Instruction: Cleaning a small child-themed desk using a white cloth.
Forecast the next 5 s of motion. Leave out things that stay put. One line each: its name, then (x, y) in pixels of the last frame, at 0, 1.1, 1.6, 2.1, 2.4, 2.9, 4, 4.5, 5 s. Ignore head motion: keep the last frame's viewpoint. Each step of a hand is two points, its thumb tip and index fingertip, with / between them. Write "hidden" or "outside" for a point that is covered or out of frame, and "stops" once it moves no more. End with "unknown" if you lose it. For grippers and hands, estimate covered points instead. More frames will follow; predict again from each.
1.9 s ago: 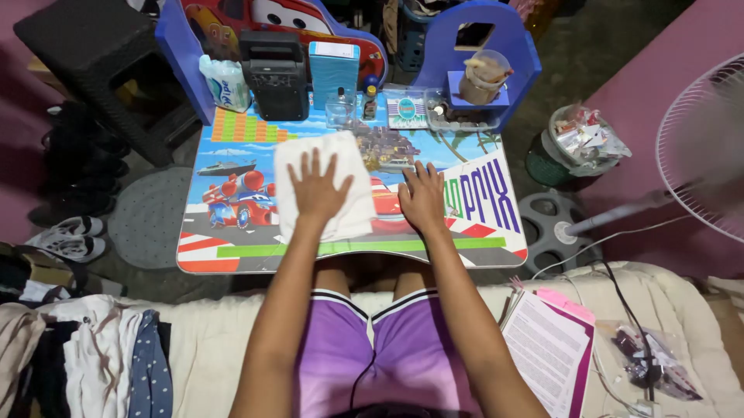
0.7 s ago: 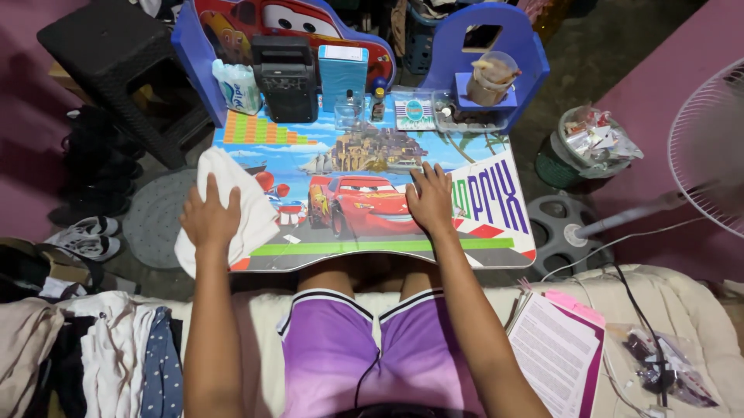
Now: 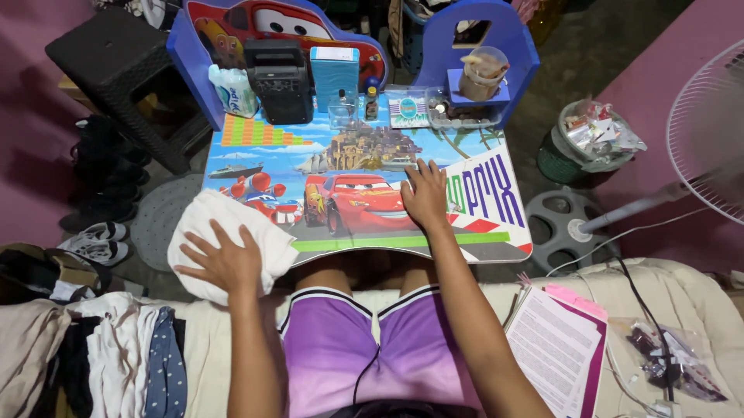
white cloth: (231, 245) (383, 208) (386, 208) (416, 199) (448, 189) (485, 181) (490, 237) (427, 239) (383, 218)
left hand: (243, 228)/(210, 220) (409, 202)/(396, 178) (344, 179)/(341, 162) (351, 185)/(343, 169) (352, 187)/(347, 175) (351, 188)/(347, 175) (350, 188)/(346, 177) (351, 190)/(347, 178) (350, 186)/(342, 169)
right hand: (402, 182)/(406, 166) (420, 171)/(421, 160) (365, 185)/(375, 164) (383, 179)/(394, 156) (418, 168)/(431, 147) (464, 155)/(479, 137) (475, 216)/(498, 198) (403, 221)/(426, 199) (354, 201)/(365, 174)

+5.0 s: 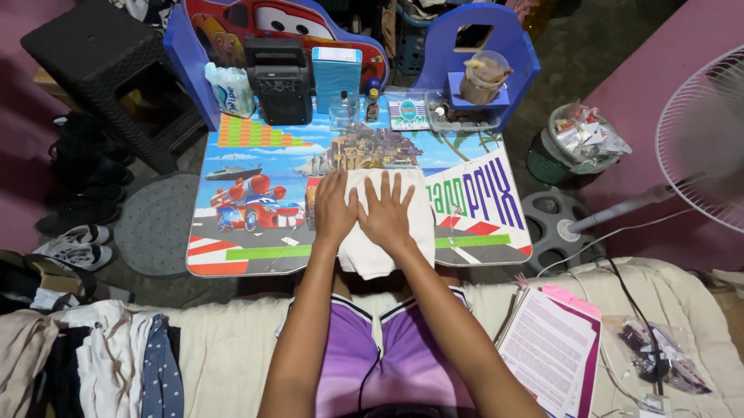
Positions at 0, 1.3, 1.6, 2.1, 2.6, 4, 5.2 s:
white cloth: (386, 221) (380, 207) (367, 202) (320, 189) (254, 180) (242, 243) (378, 216)
left hand: (353, 189)/(344, 171) (408, 203)/(391, 176) (395, 197)/(378, 170) (343, 180)/(322, 157) (278, 165)/(252, 146) (257, 228)/(223, 217) (400, 211)/(383, 184)
right hand: (357, 204)/(367, 177) (412, 175)/(409, 170) (410, 174)/(410, 166) (397, 185)/(397, 166) (397, 185)/(397, 168) (400, 186)/(401, 170) (419, 180)/(410, 166)

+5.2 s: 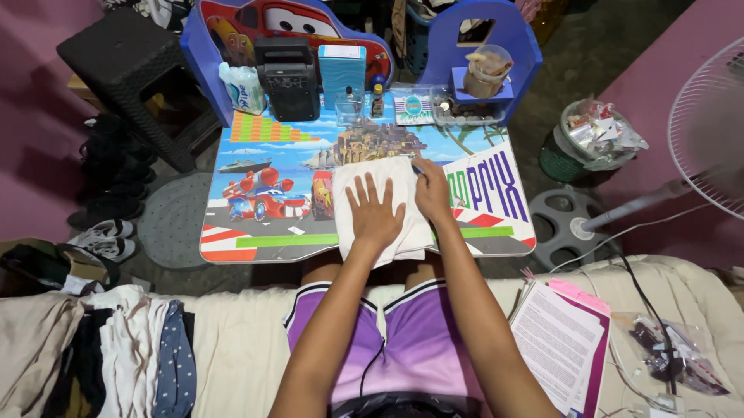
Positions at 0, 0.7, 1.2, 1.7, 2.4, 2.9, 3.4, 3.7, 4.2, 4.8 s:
white cloth: (381, 210) (384, 199) (406, 186) (457, 180) (488, 177) (492, 183) (490, 219) (459, 235) (391, 217) (387, 207)
left hand: (403, 205)/(387, 178) (346, 179)/(342, 166) (349, 181)/(346, 168) (349, 180)/(349, 174) (351, 181)/(351, 180) (354, 181)/(354, 179) (353, 181)/(354, 181) (355, 183)/(356, 181) (352, 183)/(354, 178) (380, 183)/(352, 155)
right hand: (422, 174)/(414, 161) (354, 187)/(362, 163) (376, 173)/(384, 150) (430, 163)/(441, 141) (473, 157)/(489, 139) (480, 164)/(497, 148) (474, 197)/(495, 180) (443, 217)/(465, 198) (366, 200)/(385, 177) (421, 171)/(423, 162)

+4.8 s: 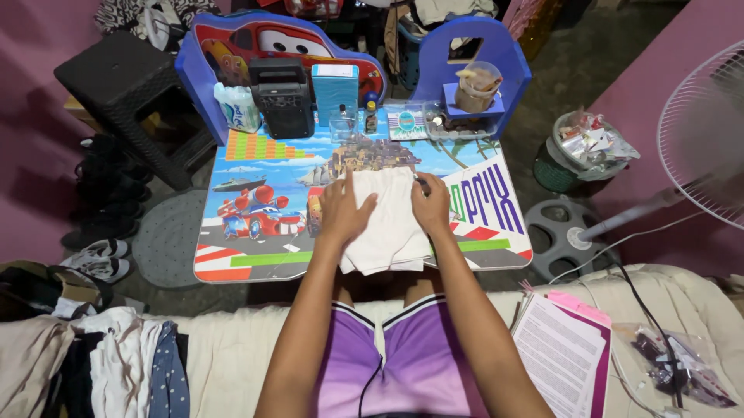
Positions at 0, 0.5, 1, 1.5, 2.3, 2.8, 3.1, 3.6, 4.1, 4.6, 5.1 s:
white cloth: (382, 219) (373, 217) (339, 207) (292, 197) (242, 202) (236, 233) (238, 252) (254, 258) (338, 241) (381, 223) (383, 222)
left hand: (375, 196)/(346, 169) (401, 210)/(384, 184) (365, 198)/(346, 173) (316, 185)/(294, 164) (250, 184)/(222, 172) (245, 216)/(215, 202) (248, 236)/(215, 223) (277, 241)/(244, 229) (362, 228)/(334, 208) (407, 214)/(383, 191) (339, 187)/(334, 179)
right hand: (415, 183)/(417, 174) (413, 186)/(413, 178) (397, 196)/(402, 177) (397, 196)/(402, 177) (398, 196)/(402, 178) (398, 197)/(403, 179) (398, 198)/(403, 179) (398, 198)/(403, 179) (399, 198)/(404, 180) (418, 184)/(415, 169) (378, 191)/(382, 173)

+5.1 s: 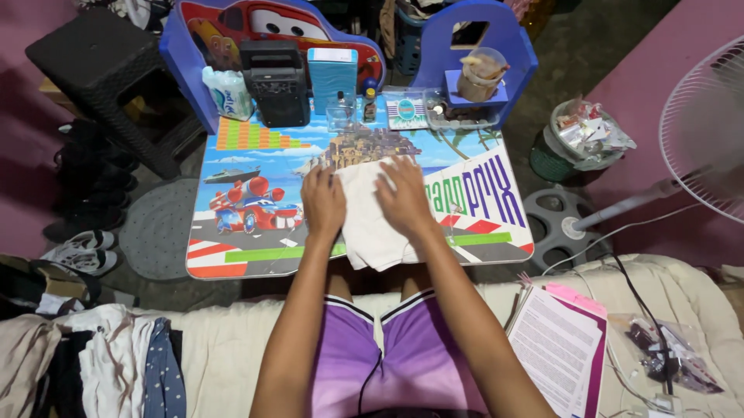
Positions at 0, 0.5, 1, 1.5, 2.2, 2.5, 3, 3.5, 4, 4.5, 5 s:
white cloth: (381, 214) (392, 203) (427, 197) (470, 188) (491, 199) (494, 222) (490, 244) (437, 244) (409, 237) (395, 228) (380, 214)
left hand: (336, 177)/(331, 168) (334, 186)/(330, 176) (335, 188)/(333, 182) (334, 187)/(332, 181) (334, 187)/(331, 181) stops
right hand: (377, 182)/(380, 163) (345, 188)/(353, 160) (383, 179)/(393, 153) (428, 167)/(439, 144) (474, 164)/(488, 148) (476, 188)/(491, 169) (469, 216)/(489, 198) (414, 217)/(434, 198) (379, 211)/(398, 190) (365, 202)/(382, 180) (347, 189)/(363, 167)

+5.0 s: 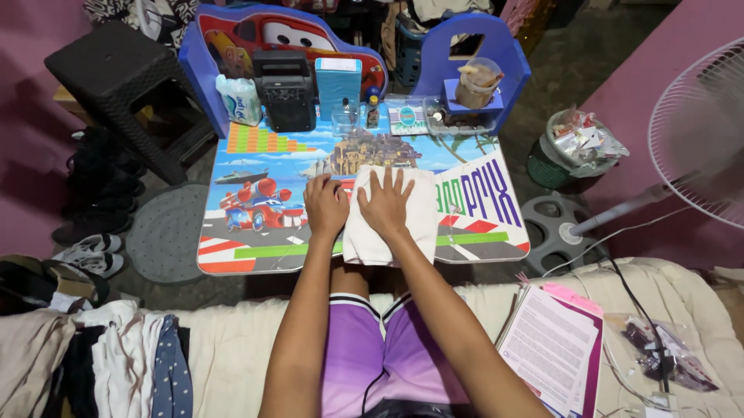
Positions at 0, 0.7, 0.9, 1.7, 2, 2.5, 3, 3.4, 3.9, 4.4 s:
white cloth: (391, 216) (382, 204) (383, 204) (380, 206) (371, 205) (319, 197) (254, 192) (239, 205) (235, 242) (249, 257)
left hand: (341, 188)/(339, 182) (345, 187)/(339, 179) (346, 186)/(339, 174) (408, 197)/(388, 170) (400, 194)/(377, 168) (344, 183)/(318, 160) (276, 174)/(244, 157) (252, 185)/(220, 170) (243, 223)/(208, 210) (269, 246)/(233, 235)
right hand: (359, 191)/(374, 170) (406, 169)/(406, 156) (415, 177)/(415, 170) (414, 178)/(412, 172) (413, 182)/(413, 172) (406, 189)/(405, 176) stops

